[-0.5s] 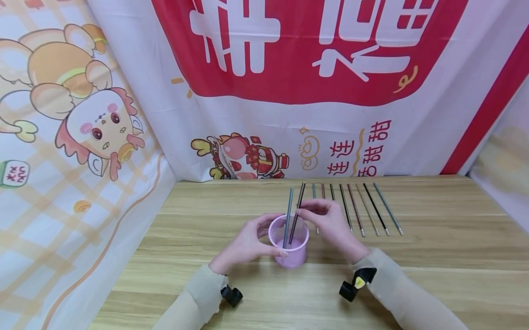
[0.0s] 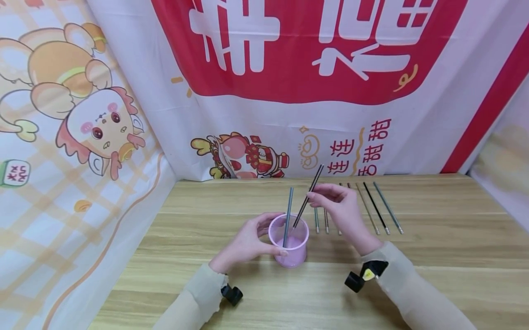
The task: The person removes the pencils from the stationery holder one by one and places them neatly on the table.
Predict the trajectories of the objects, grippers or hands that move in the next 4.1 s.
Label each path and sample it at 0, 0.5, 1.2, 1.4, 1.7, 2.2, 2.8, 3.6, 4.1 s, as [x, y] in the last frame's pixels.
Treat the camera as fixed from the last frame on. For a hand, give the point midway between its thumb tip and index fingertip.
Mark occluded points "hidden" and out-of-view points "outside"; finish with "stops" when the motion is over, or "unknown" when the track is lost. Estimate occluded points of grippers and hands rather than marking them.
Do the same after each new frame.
black pencil: [308, 196] [341, 171] [380, 168] [392, 170] [408, 174] [413, 183] [403, 198] [401, 205] [401, 205]
right hand: [307, 191] [339, 167] [375, 165] [389, 165] [405, 169] [408, 173] [394, 186] [392, 197] [392, 196]

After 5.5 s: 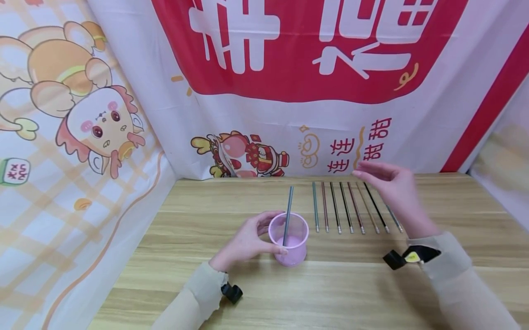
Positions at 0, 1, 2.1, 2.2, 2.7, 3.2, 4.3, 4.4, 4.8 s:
blue-gray pencil: [288, 216] [288, 216] [288, 215] [288, 215] [288, 217] [293, 213] [338, 179] [340, 179] [362, 178]
right hand: [354, 166] [293, 203] [282, 211] [282, 212] [285, 211] [291, 205] [336, 169] [341, 168] [362, 165]

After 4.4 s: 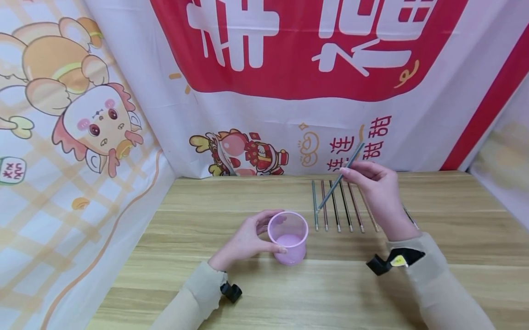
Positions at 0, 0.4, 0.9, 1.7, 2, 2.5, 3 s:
blue-gray pencil: [340, 178] [361, 177] [396, 181] [436, 176] [437, 178] [424, 198] [419, 203]
right hand: [340, 166] [362, 164] [395, 169] [430, 162] [426, 165] [410, 185] [408, 192]

